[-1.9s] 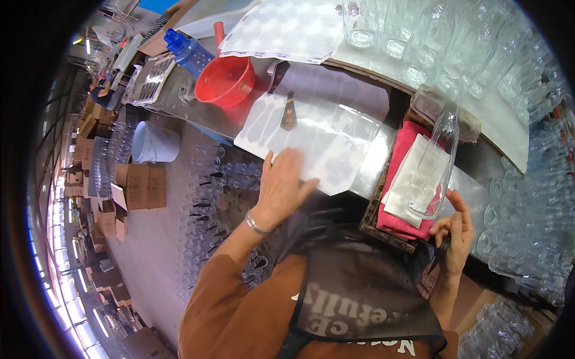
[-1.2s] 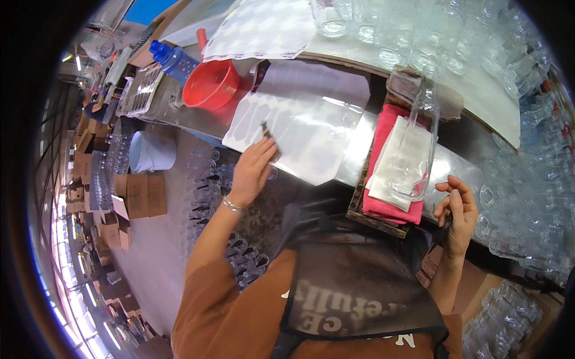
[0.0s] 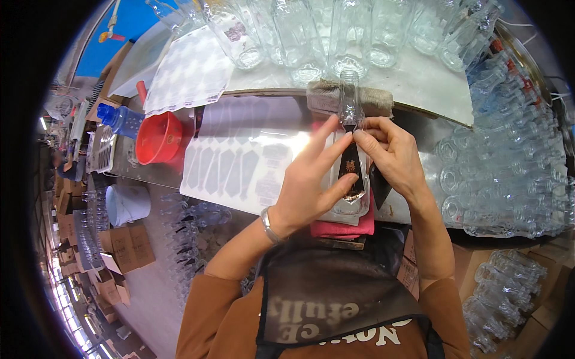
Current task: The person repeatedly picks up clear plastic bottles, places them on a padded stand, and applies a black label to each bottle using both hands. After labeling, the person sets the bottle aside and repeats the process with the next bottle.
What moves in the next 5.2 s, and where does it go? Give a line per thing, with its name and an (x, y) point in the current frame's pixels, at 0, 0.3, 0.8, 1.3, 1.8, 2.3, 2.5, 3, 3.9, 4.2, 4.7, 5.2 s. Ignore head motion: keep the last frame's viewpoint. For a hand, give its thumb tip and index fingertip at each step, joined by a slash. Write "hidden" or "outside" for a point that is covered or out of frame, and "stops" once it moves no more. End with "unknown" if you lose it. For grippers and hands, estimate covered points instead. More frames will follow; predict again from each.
black squeegee card: (378, 187) (378, 188) (377, 186) (376, 186) (382, 223) (378, 224) (378, 224) (406, 165) (373, 113) (359, 108) (386, 107) (349, 121)
left hand: (350, 177)/(353, 135) (350, 170)/(350, 128) (350, 166)/(351, 122) (348, 164)/(350, 121) (350, 197)/(326, 142) (341, 183)/(329, 142) (341, 183)/(330, 141) (347, 158)/(349, 116) (351, 157)/(327, 100) (352, 157)/(325, 99) (314, 119)/(312, 108) (347, 219)/(317, 144)
right hand: (357, 133)/(361, 126) (358, 137)/(361, 128) (357, 137)/(360, 126) (358, 136)/(359, 126) (365, 191)/(367, 159) (359, 186)/(365, 158) (360, 186)/(365, 158) (426, 141)/(405, 144) (377, 113)/(366, 91) (370, 105)/(359, 88) (393, 104)/(389, 87) (361, 117)/(349, 102)

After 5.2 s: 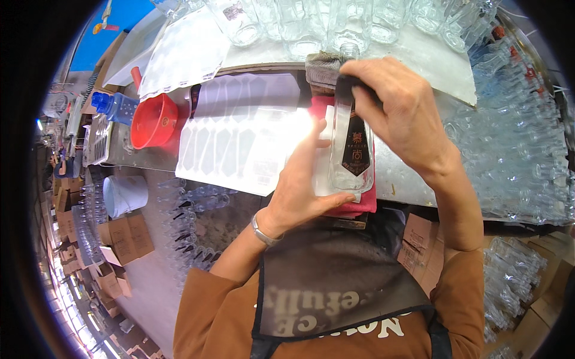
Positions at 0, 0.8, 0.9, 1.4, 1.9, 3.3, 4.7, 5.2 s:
black squeegee card: (350, 92) (365, 163) (388, 216) (399, 93) (392, 154) (401, 111) (387, 86) (371, 118)
left hand: (349, 198)/(317, 118) (344, 197)/(323, 123) (344, 199)/(323, 125) (342, 103)/(335, 106) (341, 81)/(345, 106) (353, 95)/(354, 98) (336, 92)/(348, 99) (313, 117)/(317, 105)
right hand: (363, 88)/(351, 72) (389, 170)/(378, 157) (390, 201)/(377, 194) (413, 70)/(394, 61) (376, 95)/(363, 109) (411, 100)/(405, 83) (389, 86)/(385, 68) (375, 142)/(362, 128)

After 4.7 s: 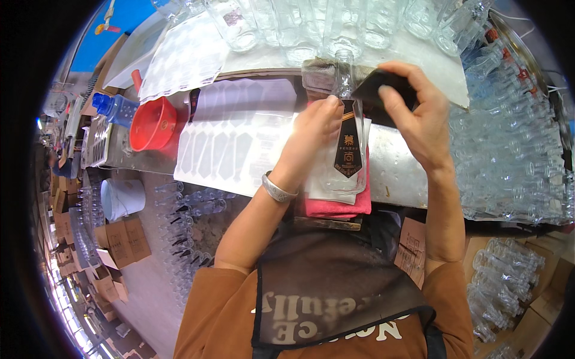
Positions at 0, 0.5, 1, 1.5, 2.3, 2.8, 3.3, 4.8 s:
black squeegee card: (379, 90) (364, 121) (351, 169) (363, 222) (390, 207) (401, 200) (397, 200) hidden
clear barcode label: (232, 18) (232, 18) (232, 18) (232, 18) (232, 18) (237, 22) (213, 27) (337, 128)
left hand: (330, 96)/(343, 103) (309, 120)/(312, 109) (339, 192)/(314, 129) (343, 191)/(319, 134) (283, 140)/(262, 95) (236, 29)/(236, 18) (217, 57)/(210, 50) (332, 171)/(334, 118)
right hand: (382, 90)/(378, 72) (368, 143)/(355, 130) (361, 165)/(344, 153) (365, 210)/(356, 198) (377, 174)/(381, 157) (395, 154)/(398, 142) (391, 160)/(393, 147) (351, 193)/(368, 147)

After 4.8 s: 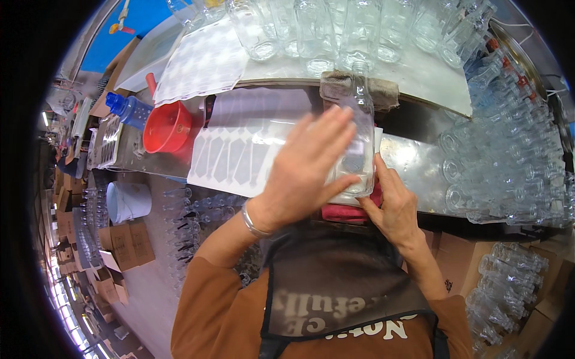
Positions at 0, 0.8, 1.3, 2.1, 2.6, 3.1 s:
black squeegee card: hidden (397, 203) (386, 195) (397, 159) (391, 152) (386, 118)
clear barcode label: (354, 135) (359, 151) stops
left hand: (348, 175)/(351, 126) (344, 160)/(351, 124) (351, 160)/(356, 127) (352, 164)/(356, 127) unknown
right hand: (363, 198)/(379, 154) (380, 165)/(376, 148) (368, 145)/(366, 137) (409, 147)/(403, 134) (398, 146)/(396, 128) (393, 120)/(390, 100)

